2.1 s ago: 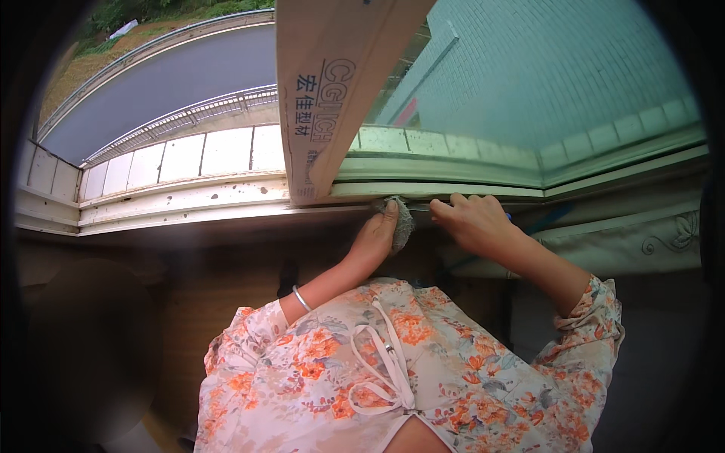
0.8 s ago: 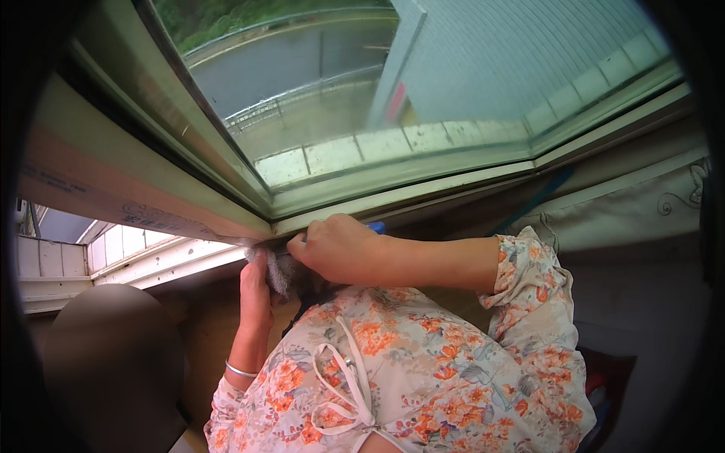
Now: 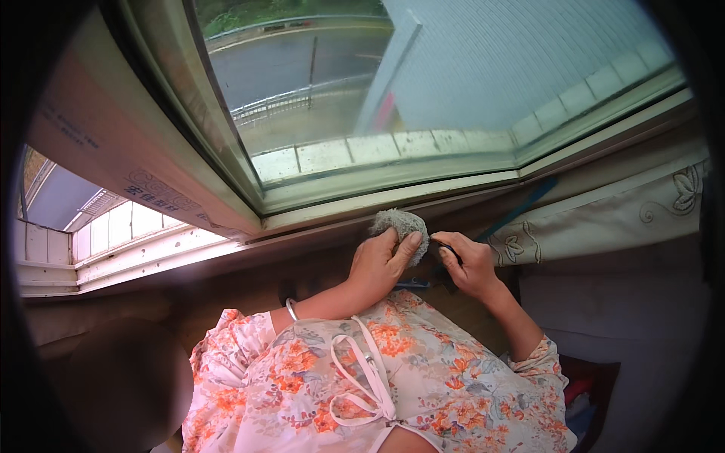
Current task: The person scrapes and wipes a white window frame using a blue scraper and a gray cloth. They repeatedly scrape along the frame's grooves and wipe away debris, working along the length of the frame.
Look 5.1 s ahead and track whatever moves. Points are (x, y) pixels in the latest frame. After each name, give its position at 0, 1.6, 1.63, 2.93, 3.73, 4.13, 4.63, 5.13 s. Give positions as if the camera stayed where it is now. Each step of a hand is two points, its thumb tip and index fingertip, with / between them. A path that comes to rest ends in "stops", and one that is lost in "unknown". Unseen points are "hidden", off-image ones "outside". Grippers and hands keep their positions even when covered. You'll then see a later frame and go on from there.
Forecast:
gray cloth: (406, 231) (413, 236) (417, 238) (452, 240) (446, 238) (449, 226) (430, 243) (355, 261)
blue-handled scraper: (439, 243) (440, 259) (437, 258) (445, 275) (475, 250) (476, 216) (464, 203) (405, 221)
left hand: (417, 237)/(399, 253) (416, 225)/(406, 226) (419, 225)/(409, 227) (457, 239)/(443, 226) (427, 255)/(420, 222) (450, 220)/(443, 237) (427, 209)/(429, 233) (354, 234)/(355, 258)
right hand: (440, 249)/(438, 237) (423, 272)/(426, 258) (418, 268)/(422, 253) (438, 283)/(438, 272) (465, 256)/(472, 236) (483, 224)/(484, 213) (448, 219)/(447, 212) (380, 239)/(385, 229)

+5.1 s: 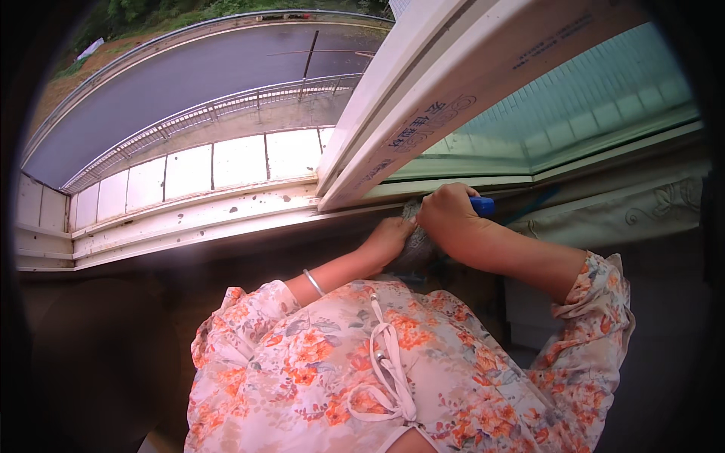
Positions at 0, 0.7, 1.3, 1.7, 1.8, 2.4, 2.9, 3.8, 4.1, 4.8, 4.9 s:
gray cloth: (416, 239) (327, 252) (337, 237) (319, 241) (308, 246) (248, 229) (344, 259) (343, 276) (322, 266) (308, 271) (313, 271)
blue-handled scraper: (464, 206) (375, 216) (382, 227) (358, 217) (344, 220) hidden hidden (392, 271) (375, 237) (371, 291) (376, 295)
left hand: (417, 214)/(414, 237) (322, 241)/(331, 257) (335, 236)/(327, 254) (312, 243)/(305, 259) (301, 248)/(294, 266) (281, 260)/(265, 247) (357, 290)/(351, 275) (346, 278)/(328, 274) (323, 272)/(310, 268) (306, 327)/(329, 303) (302, 326)/(325, 303)
right hand: (442, 220)/(445, 212) (354, 240)/(357, 230) (370, 230)/(369, 213) (367, 230)/(359, 210) (349, 234)/(341, 214) (288, 241)/(282, 240) (355, 262)/(348, 248) (386, 274)/(386, 267) (375, 241)/(373, 242) (357, 294)/(356, 272) (366, 299)/(369, 278)

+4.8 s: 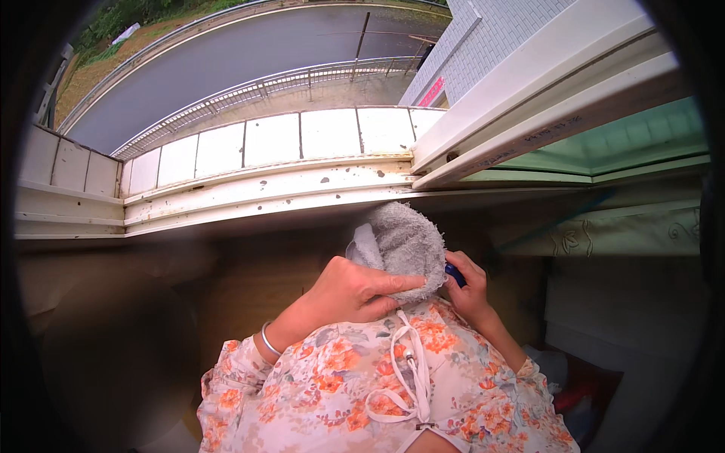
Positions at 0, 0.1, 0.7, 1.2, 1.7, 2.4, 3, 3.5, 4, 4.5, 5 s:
gray cloth: (402, 247) (405, 247) (370, 209) (348, 217) hidden hidden (394, 201) (482, 191) (475, 198) (432, 207) (409, 206)
blue-handled scraper: (451, 272) (457, 275) (433, 196) (480, 158) (450, 148) hidden hidden (517, 185) (525, 186) (491, 196) (472, 199)
left hand: (393, 302)/(422, 279) (387, 302)/(415, 279) (365, 248)/(360, 208) (348, 237)/(333, 193) (377, 207)/(372, 205) (393, 201)/(384, 215) (415, 204)/(408, 194) (474, 194)/(471, 190) (468, 205)/(469, 191) (429, 211)/(435, 195) (401, 210)/(411, 195)
right hand: (436, 273)/(439, 252) (445, 279)/(452, 258) (447, 213)/(402, 187) (402, 191)/(372, 188) (418, 205)/(418, 199) (452, 204)/(456, 203) (479, 191)/(485, 190) (542, 177)/(537, 176) (546, 190)/(529, 188) (509, 209)/(495, 201) (489, 213)/(474, 205)

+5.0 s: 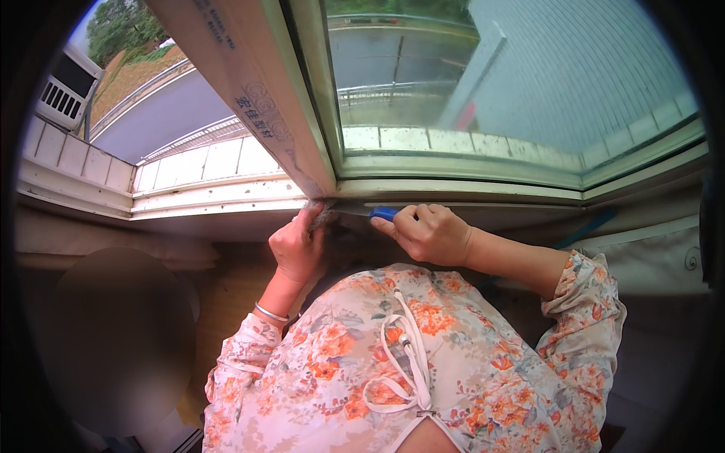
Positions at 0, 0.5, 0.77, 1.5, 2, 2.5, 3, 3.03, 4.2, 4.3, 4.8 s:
gray cloth: (321, 217) (280, 211) (252, 219) (251, 242) (283, 278) (251, 271) (233, 242) (239, 238) (258, 233) (258, 235) (264, 212)
blue-handled scraper: (375, 212) (316, 215) (291, 218) (341, 285) (385, 296) (356, 281) (314, 246) (314, 244) (344, 273) (346, 268) (315, 219)
left hand: (316, 221)/(318, 207) (277, 217)/(270, 207) (251, 222)/(236, 209) (247, 249)/(247, 240) (265, 261)/(272, 266) (239, 254)/(252, 243) (204, 217)/(222, 204) (210, 213)/(227, 203) (237, 277)/(249, 254) (234, 263)/(243, 243) (235, 221)/(228, 212)
right hand: (402, 229)/(374, 218) (335, 235)/(320, 219) (319, 234)/(293, 220) (361, 295)/(356, 278) (401, 309)/(402, 296) (383, 291)/(376, 279) (338, 262)/(331, 242) (338, 261)/(330, 241) (338, 281)/(342, 260) (345, 277)/(347, 255) (343, 239)/(323, 210)

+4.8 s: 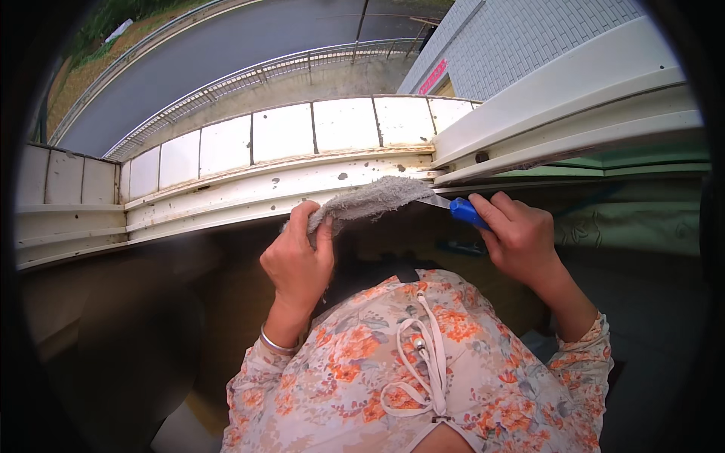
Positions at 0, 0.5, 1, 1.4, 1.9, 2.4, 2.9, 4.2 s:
gray cloth: (372, 200) (360, 193) (348, 192) (289, 229) (369, 292) (397, 313) (330, 277) (284, 271)
blue-handled scraper: (454, 207) (441, 209) (406, 203) (369, 242) (438, 256) (399, 281) (321, 260) (279, 249)
left hand: (325, 217)/(314, 205) (314, 208)/(320, 194) (320, 211)/(313, 196) (277, 254)/(271, 232) (356, 304)/(351, 289) (411, 296)/(394, 269) (313, 259)/(326, 245) (276, 249)/(288, 238)
right hand: (487, 226)/(475, 199) (487, 224)/(466, 199) (435, 217)/(422, 196) (389, 256)/(380, 235) (446, 265)/(442, 251) (429, 295)/(421, 271) (350, 188)/(321, 187) (317, 199)/(310, 195)

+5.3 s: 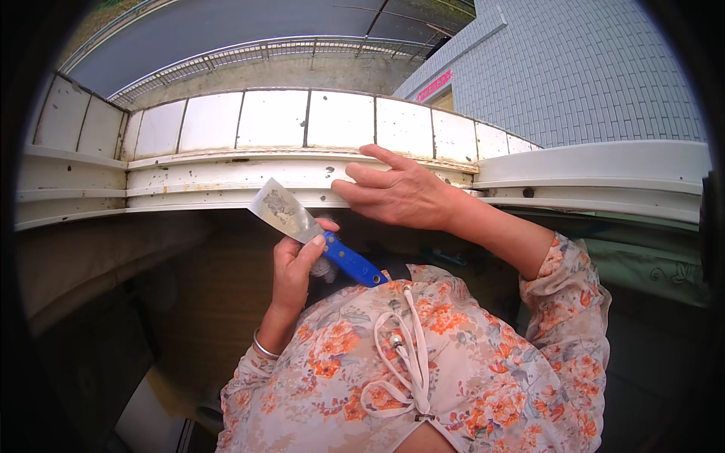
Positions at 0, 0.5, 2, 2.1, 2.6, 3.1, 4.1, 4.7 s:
gray cloth: (324, 263) (323, 267) hidden hidden hidden hidden (462, 241) (519, 291)
blue-handled scraper: (322, 238) (320, 240) (307, 243) (306, 248) (304, 245) (378, 236) (456, 274) (471, 284)
left hand: (319, 238)/(332, 228) (320, 242)/(331, 231) (312, 244)/(318, 237) (310, 246)/(315, 241) (305, 243)/(310, 236) (389, 236)/(390, 232) (469, 253)/(477, 209) (495, 316)/(522, 296)
right hand: (365, 202)/(354, 197) (367, 200)/(353, 191) (457, 214)/(467, 204) (452, 226)/(464, 217) (394, 265)/(394, 253) (394, 274)/(394, 234) (468, 296)/(466, 272) (475, 298)/(467, 281)

